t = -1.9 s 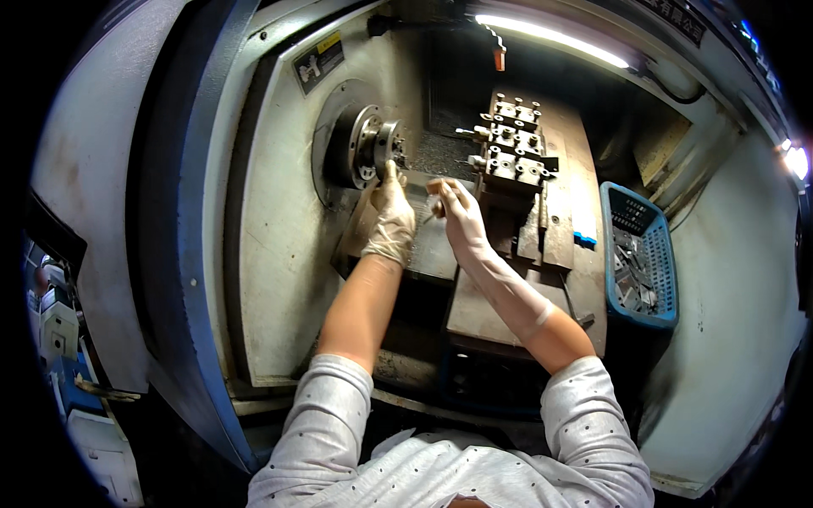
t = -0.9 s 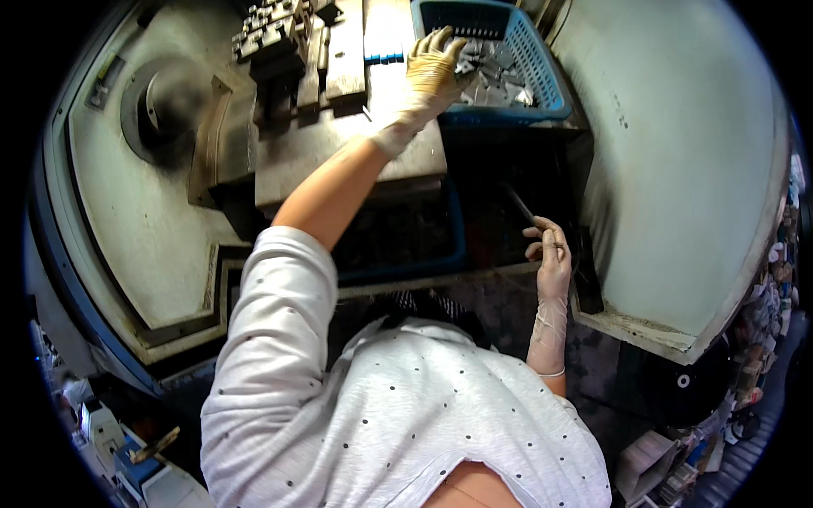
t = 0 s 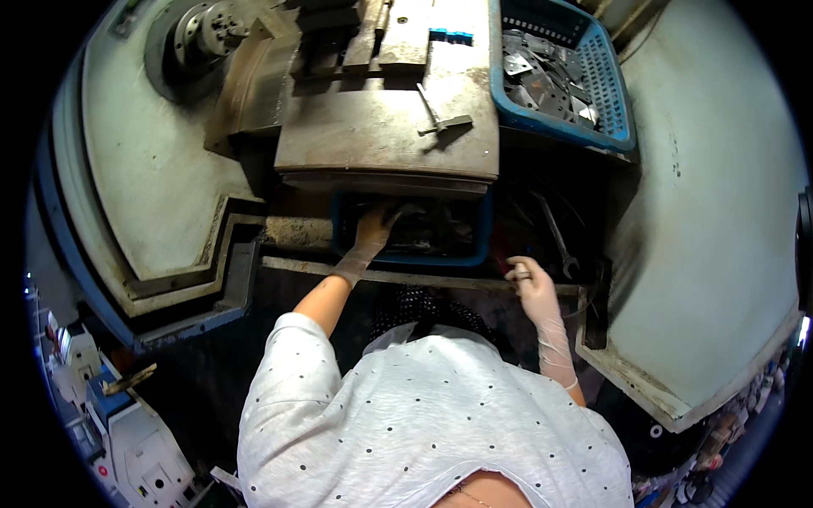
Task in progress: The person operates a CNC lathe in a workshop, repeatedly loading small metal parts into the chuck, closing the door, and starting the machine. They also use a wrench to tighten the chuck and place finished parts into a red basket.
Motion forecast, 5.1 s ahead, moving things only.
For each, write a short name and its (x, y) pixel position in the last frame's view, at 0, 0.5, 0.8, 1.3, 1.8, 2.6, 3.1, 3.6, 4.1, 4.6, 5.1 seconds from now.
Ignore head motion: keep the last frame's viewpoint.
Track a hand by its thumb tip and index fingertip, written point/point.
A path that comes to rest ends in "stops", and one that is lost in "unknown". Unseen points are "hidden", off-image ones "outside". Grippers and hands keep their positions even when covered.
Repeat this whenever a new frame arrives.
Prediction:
L-shaped steel hex key: (518, 273) (325, 259) (335, 234) (466, 266) (421, 225) (269, 57) (264, 46) (260, 49) (265, 29) (287, 39) (268, 44)
flat metal plate with holes: (406, 211) (295, 219) (239, 113) (235, 35) (244, 32) (251, 30) (251, 29) (255, 27) (259, 26) (254, 31) (254, 23)
round steel lathe chuck: (211, 34) (211, 34) (211, 34) (211, 34) (211, 34) (220, 26) (222, 25) stops
left hand: (396, 211)/(394, 202) (287, 221)/(286, 213) (230, 118)/(227, 121) (228, 37)/(218, 38) (239, 42)/(194, 26) (241, 37)/(208, 24) (241, 37)/(211, 25) (245, 34)/(214, 24) (250, 36)/(218, 23) (243, 39)/(212, 28) (246, 28)/(218, 21)
right hand: (517, 267)/(511, 260) (303, 215)/(302, 217) (330, 221)/(331, 228) (468, 260)/(462, 272) (417, 232)/(424, 231) (267, 27)/(271, 28) (258, 29)/(259, 25) (258, 29)/(262, 25) (261, 26)/(273, 7) (282, 40)/(292, 42) (256, 64)/(259, 76)

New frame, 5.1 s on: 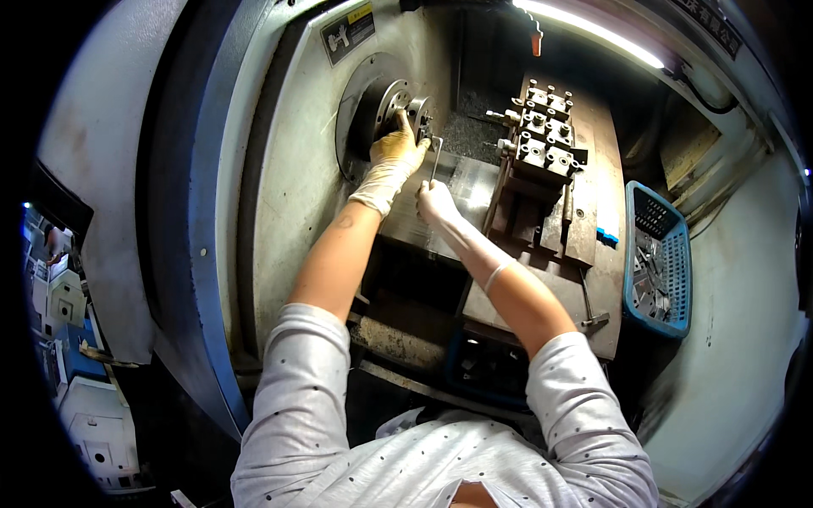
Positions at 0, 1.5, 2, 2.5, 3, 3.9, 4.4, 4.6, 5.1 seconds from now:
flat metal plate with holes: (424, 132) (430, 119) (430, 121) (432, 128) (418, 141) (327, 245) hidden hidden hidden
round steel lathe chuck: (403, 114) (398, 120) (397, 124) (402, 119) (388, 136) (305, 250) hidden hidden hidden
left hand: (427, 140)/(398, 112) (425, 105)/(418, 93) (424, 107)/(418, 96) (429, 102)/(425, 98) (439, 196)/(428, 153) (128, 254)/(77, 255) outside unknown
right hand: (418, 179)/(417, 192) (434, 165)/(425, 181) (434, 168)/(424, 196) (440, 155)/(429, 163) (545, 279)/(542, 274) (454, 417)/(452, 407) (266, 502)/(263, 497) outside unknown

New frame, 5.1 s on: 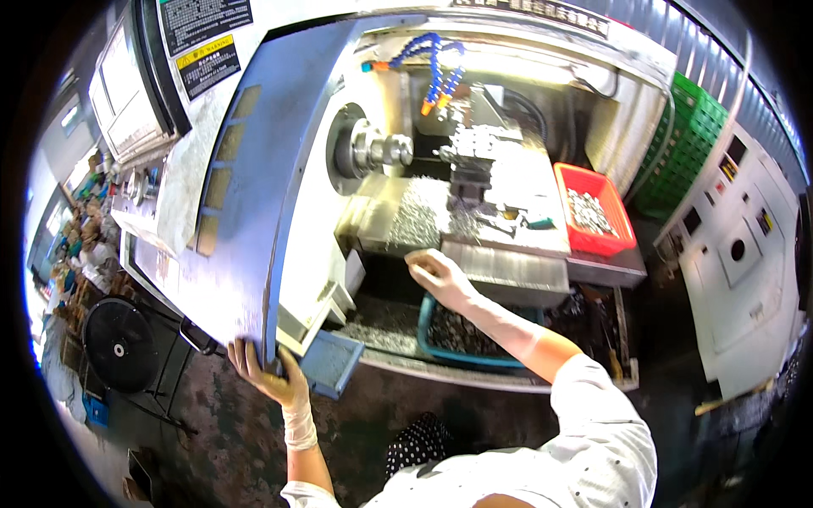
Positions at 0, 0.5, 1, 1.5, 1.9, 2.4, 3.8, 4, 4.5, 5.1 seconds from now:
blue sliding lathe door with windows: (260, 190) (254, 212) (239, 227) (204, 178) (193, 192) (225, 227) (247, 220) (222, 216) (168, 241) (196, 230)
small shiny machined metal part: (410, 150) (416, 155) (419, 157) (617, 229) hidden hidden hidden hidden hidden hidden
black and green air tool with hose: hidden hidden hidden hidden (586, 352) (482, 248) (434, 184) (571, 267) hidden hidden
small metal blank: hidden hidden hidden hidden hidden hidden hidden hidden (509, 332) (434, 338)
left hand: (274, 350)/(245, 344) (272, 373)/(249, 366) (269, 374)/(241, 369) (257, 356)/(230, 354) (256, 350)/(222, 351) (266, 358)/(237, 356) (277, 352)/(247, 343) (269, 354)/(237, 351) (262, 351)/(226, 351) (267, 359)/(233, 360)
right hand: (413, 272)/(412, 260) (415, 150)/(414, 158) (421, 152)/(418, 159) (616, 232)/(626, 227) (575, 360)/(591, 354) (491, 224)/(468, 228) (431, 182)/(429, 190) (556, 271)/(550, 262) (510, 332)/(509, 324) (435, 334)/(432, 336)

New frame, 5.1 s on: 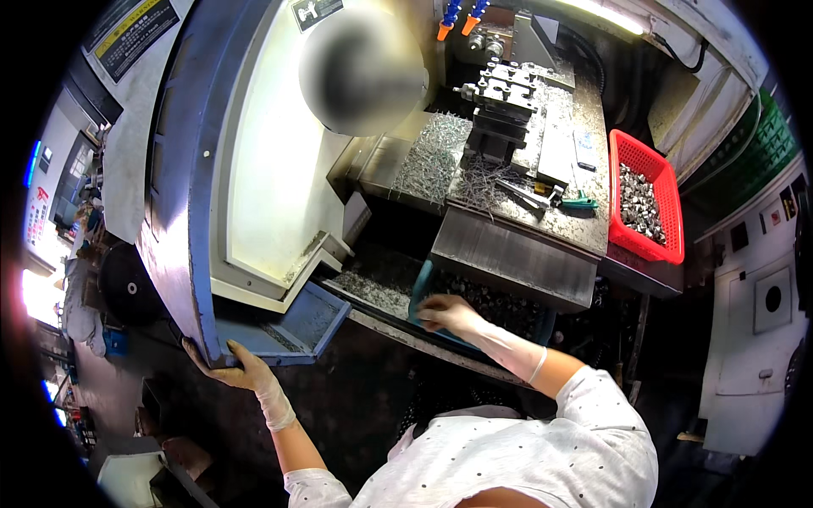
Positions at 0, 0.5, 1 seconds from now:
blue sliding lathe door with windows: (182, 178) (212, 167) (219, 191)
small metal blank: (420, 314) (456, 76) (423, 81)
left hand: (223, 340)/(187, 347) (233, 342)/(197, 346) (236, 354)/(203, 354)
right hand: (421, 311)/(419, 309) (451, 73)/(457, 71) (406, 85)/(419, 79)

